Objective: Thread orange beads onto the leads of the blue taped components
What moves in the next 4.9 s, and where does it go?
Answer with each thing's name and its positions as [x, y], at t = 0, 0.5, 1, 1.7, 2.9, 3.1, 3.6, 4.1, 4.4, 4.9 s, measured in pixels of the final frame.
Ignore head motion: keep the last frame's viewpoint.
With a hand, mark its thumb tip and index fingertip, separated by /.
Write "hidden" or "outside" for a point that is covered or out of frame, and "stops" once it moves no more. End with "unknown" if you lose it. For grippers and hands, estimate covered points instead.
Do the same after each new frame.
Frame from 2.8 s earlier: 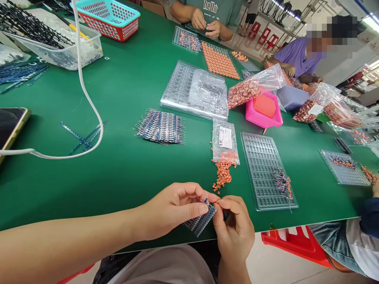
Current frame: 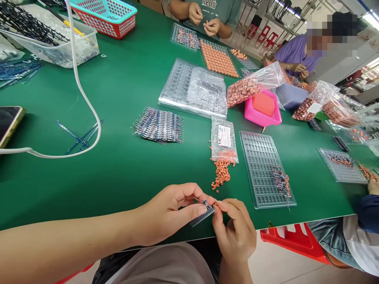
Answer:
bunch of blue components: [201, 214] [198, 214] [199, 216] [198, 217] [194, 230] [195, 229] [198, 226] [198, 225] [197, 226] [193, 223]
orange bead: [214, 204] [216, 204] [216, 205] [215, 205] [214, 216] [213, 216] [213, 217] [211, 218] [210, 217] [212, 205]
left hand: [209, 206]/[206, 209] [210, 204]/[204, 207] [210, 205]/[204, 208] [209, 203]/[208, 210] [208, 215]/[202, 224] [208, 214]/[203, 225] [207, 213]/[203, 225] [206, 213]/[200, 225] [205, 213]/[201, 225] [209, 205]/[205, 212]
right hand: [218, 207]/[217, 206] [217, 207]/[216, 208] [216, 207]/[215, 208] [216, 207]/[215, 208] [213, 216]/[212, 214] [213, 217]/[211, 215] [212, 215]/[211, 216] [210, 216]/[209, 218] [210, 215]/[209, 216] [213, 207]/[211, 210]

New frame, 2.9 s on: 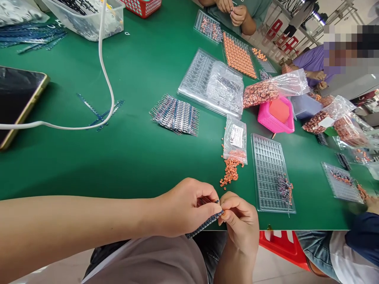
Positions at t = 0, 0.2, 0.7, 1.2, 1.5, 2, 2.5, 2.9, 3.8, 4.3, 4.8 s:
bunch of blue components: [205, 222] [206, 221] [209, 219] [209, 218] [208, 218] [204, 215] [208, 212] [211, 218] [206, 203] [206, 204] [209, 203]
orange bead: [223, 211] [223, 211] [222, 212] [220, 213] [220, 212] [221, 201] [226, 204] [235, 211] hidden hidden hidden
orange bead: hidden hidden hidden hidden hidden hidden hidden hidden hidden [225, 187] [229, 198]
single blue component: hidden hidden hidden hidden hidden hidden [219, 202] [226, 209] hidden hidden hidden
left hand: [220, 210]/[213, 218] [219, 209]/[213, 218] [219, 208]/[213, 219] [217, 208]/[210, 218] [216, 208]/[211, 218] [222, 201]/[215, 206] [221, 204]/[215, 211] [222, 214]/[213, 221] [221, 194]/[214, 195] [221, 194]/[215, 196] [222, 207]/[222, 210]
right hand: [223, 211]/[221, 210] [223, 212]/[221, 210] [223, 211]/[220, 211] [220, 211]/[218, 212] [220, 210]/[218, 211] [222, 203]/[220, 205] [226, 207]/[223, 208] [241, 212]/[237, 211] [231, 196]/[226, 192] [228, 190]/[222, 189] [229, 200]/[227, 202]

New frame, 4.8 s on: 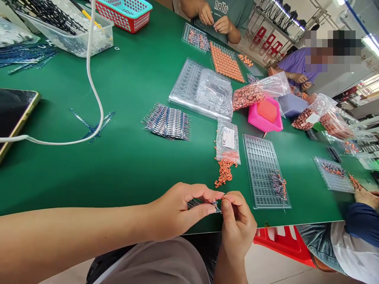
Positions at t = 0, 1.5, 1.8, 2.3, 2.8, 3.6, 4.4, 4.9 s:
left hand: [215, 207]/[216, 209] [216, 206]/[214, 208] [217, 207]/[216, 209] [215, 206]/[215, 206] [215, 207]/[215, 208] [215, 204]/[216, 208] [215, 203]/[217, 207] [215, 199]/[212, 204]

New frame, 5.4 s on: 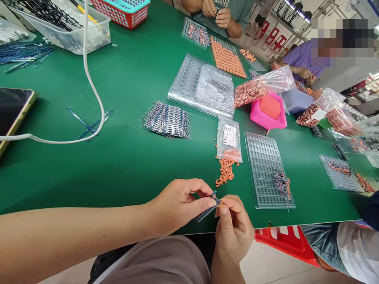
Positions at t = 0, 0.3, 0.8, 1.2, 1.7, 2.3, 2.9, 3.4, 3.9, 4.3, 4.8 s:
bunch of blue components: [206, 209] [206, 209] [203, 218] [201, 220] [201, 220] [203, 219] [205, 216] [203, 217] [202, 213] [202, 210] [205, 214]
orange bead: [221, 204] [221, 203] [220, 207] [220, 209] [218, 210] [217, 211] [217, 211] [216, 210] [217, 202] [218, 199] [219, 203]
left hand: [217, 202]/[213, 204] [217, 203]/[212, 206] [217, 204]/[212, 208] [217, 207]/[212, 212] [214, 207]/[209, 218] [213, 208]/[206, 219] [212, 209]/[204, 221] [212, 208]/[205, 218] [214, 202]/[211, 208] [213, 201]/[211, 204] [215, 203]/[207, 212]
right hand: [221, 206]/[220, 205] [221, 206]/[220, 205] [221, 207]/[220, 204] [220, 210]/[217, 207] [218, 210]/[216, 209] [217, 211]/[216, 210] [216, 213]/[215, 213] [216, 210]/[215, 210] [220, 204]/[217, 202] [221, 201]/[218, 199] [220, 206]/[217, 207]

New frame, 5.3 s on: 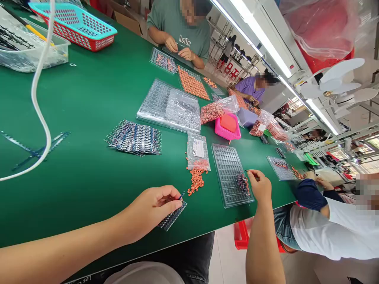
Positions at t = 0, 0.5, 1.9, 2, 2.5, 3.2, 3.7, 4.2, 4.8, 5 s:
orange bead: hidden hidden [189, 198] [192, 204] [193, 202] [191, 206] stops
left hand: [186, 202]/[179, 208] [185, 199]/[178, 202] [183, 200]/[180, 204] [183, 206]/[181, 208] [182, 210]/[184, 211] [182, 212]/[185, 214] [181, 213]/[184, 216] [181, 214]/[184, 216] [181, 212]/[183, 214] [183, 211]/[184, 213]
right hand: [249, 170]/[247, 172] [207, 199]/[204, 196] [192, 199]/[190, 204] [193, 204]/[191, 209] [193, 207]/[193, 207] [192, 208]/[191, 210] [191, 208]/[190, 210] [191, 209]/[191, 210] [191, 210]/[190, 205] [191, 211]/[190, 205]

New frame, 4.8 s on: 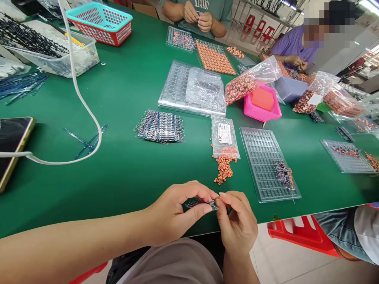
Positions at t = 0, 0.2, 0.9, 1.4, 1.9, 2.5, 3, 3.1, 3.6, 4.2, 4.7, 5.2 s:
bunch of blue components: [200, 204] [200, 204] [201, 206] [200, 206] [201, 207] [205, 206] [206, 207] [206, 207] [206, 207] [205, 210] [204, 215] [202, 219]
orange bead: [219, 197] [218, 197] [220, 198] [218, 198] [218, 199] [221, 201] [221, 201] [221, 201] [221, 201] [220, 201] [220, 205] [218, 209]
left hand: [209, 206]/[211, 208] [210, 206]/[211, 208] [212, 207]/[213, 209] [208, 207]/[212, 211] [207, 208]/[213, 213] [213, 199]/[210, 203] [215, 201]/[211, 204] [215, 201]/[211, 204] [215, 201]/[211, 204] [214, 202]/[211, 205] [214, 203]/[210, 208] [213, 206]/[208, 216]
right hand: [220, 203]/[219, 198] [220, 204]/[218, 198] [221, 203]/[220, 199] [218, 204]/[218, 200] [218, 204]/[217, 198] [222, 203]/[221, 200] [222, 203]/[220, 200] [222, 203]/[220, 200] [222, 204]/[220, 201] [220, 203]/[218, 202] [220, 207]/[218, 207] [217, 210]/[215, 207]

